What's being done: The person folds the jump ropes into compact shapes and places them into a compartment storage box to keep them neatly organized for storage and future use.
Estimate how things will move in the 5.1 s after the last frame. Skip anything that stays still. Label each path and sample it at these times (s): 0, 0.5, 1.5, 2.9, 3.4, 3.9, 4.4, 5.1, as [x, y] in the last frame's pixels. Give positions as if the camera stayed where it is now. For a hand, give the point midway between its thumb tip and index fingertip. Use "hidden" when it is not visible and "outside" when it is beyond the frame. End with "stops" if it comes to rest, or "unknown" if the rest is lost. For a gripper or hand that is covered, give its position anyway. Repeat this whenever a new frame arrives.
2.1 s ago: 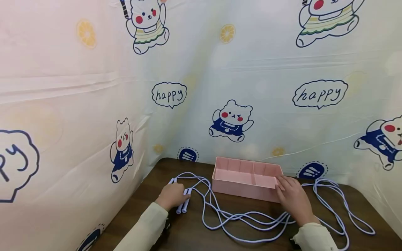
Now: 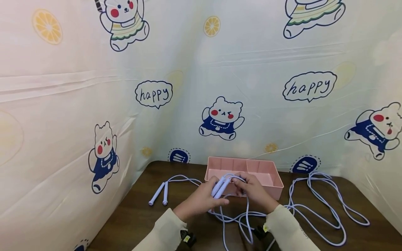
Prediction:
light purple jump rope: [226, 185] [222, 194] [206, 174] [205, 178] [205, 179] [211, 177] [220, 183] [220, 189]
left hand: [220, 195] [220, 208] [202, 180] [205, 173] [206, 175] [211, 173] [215, 187] [219, 190]
right hand: [226, 182] [224, 184] [251, 163] [240, 182] [241, 173] [243, 182] [228, 198] [218, 192]

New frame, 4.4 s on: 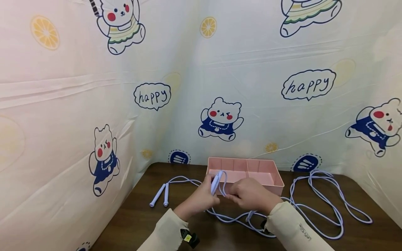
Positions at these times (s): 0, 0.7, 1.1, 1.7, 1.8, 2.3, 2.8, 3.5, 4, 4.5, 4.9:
light purple jump rope: [217, 184] [216, 190] [222, 193] [218, 194] [219, 194] [218, 192] [220, 187] [225, 187] [219, 178] [219, 184] [219, 191]
left hand: [212, 189] [216, 191] [222, 195] [220, 200] [220, 201] [217, 197] [217, 195] [219, 193] [213, 178] [214, 185] [220, 194]
right hand: [225, 200] [214, 194] [216, 185] [212, 183] [212, 183] [213, 189] [216, 186] [221, 192] [218, 202] [220, 201] [222, 195]

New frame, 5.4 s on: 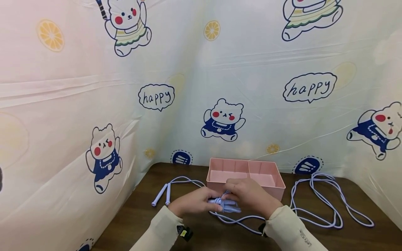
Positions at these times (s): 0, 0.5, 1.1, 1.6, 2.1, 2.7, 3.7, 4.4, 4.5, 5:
light purple jump rope: [223, 204] [226, 202] [223, 184] [220, 182] [220, 184] [222, 194] [226, 200] [224, 201] stops
left hand: [219, 206] [221, 207] [219, 186] [216, 181] [213, 187] [221, 197] [223, 204] [217, 205] stops
right hand: [218, 197] [222, 193] [218, 193] [218, 203] [220, 197] [225, 197] [223, 183] [227, 190] stops

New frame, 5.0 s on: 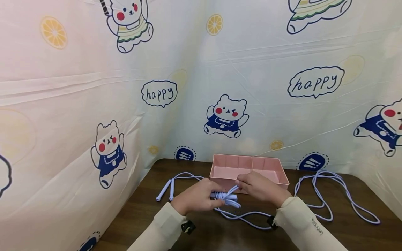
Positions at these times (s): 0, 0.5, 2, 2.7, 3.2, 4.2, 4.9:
light purple jump rope: [225, 198] [229, 187] [228, 182] [233, 192] [229, 181] [220, 169] [227, 182]
left hand: [219, 204] [223, 184] [221, 186] [230, 196] [224, 185] [210, 173] [217, 186]
right hand: [230, 187] [223, 189] [231, 185] [230, 178] [226, 183] [230, 194] [233, 182]

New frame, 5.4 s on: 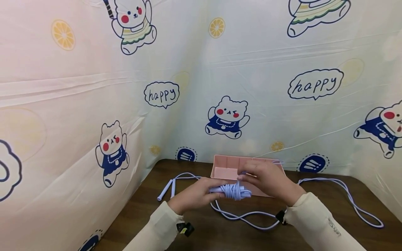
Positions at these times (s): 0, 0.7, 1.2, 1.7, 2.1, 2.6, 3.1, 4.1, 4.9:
light purple jump rope: [233, 191] [231, 181] [223, 164] [223, 167] [227, 176] [233, 192] [239, 192] [232, 170] [234, 175]
left hand: [223, 190] [221, 183] [212, 169] [213, 170] [219, 181] [223, 192] [227, 196] [220, 174] [220, 180]
right hand: [233, 179] [225, 182] [217, 189] [217, 197] [223, 184] [223, 182] [228, 179] [223, 187] [222, 185]

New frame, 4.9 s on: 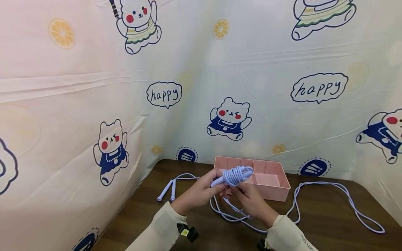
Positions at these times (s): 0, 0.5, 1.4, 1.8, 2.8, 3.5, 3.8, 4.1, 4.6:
light purple jump rope: [234, 176] [233, 170] [224, 157] [217, 142] [236, 176] [256, 196] [259, 195] [261, 191] [251, 176]
left hand: [220, 182] [218, 178] [210, 162] [203, 149] [225, 181] [239, 195] [242, 192] [245, 188] [236, 176]
right hand: [222, 187] [221, 192] [222, 199] [221, 201] [231, 172] [249, 157] [253, 158] [251, 164] [244, 172]

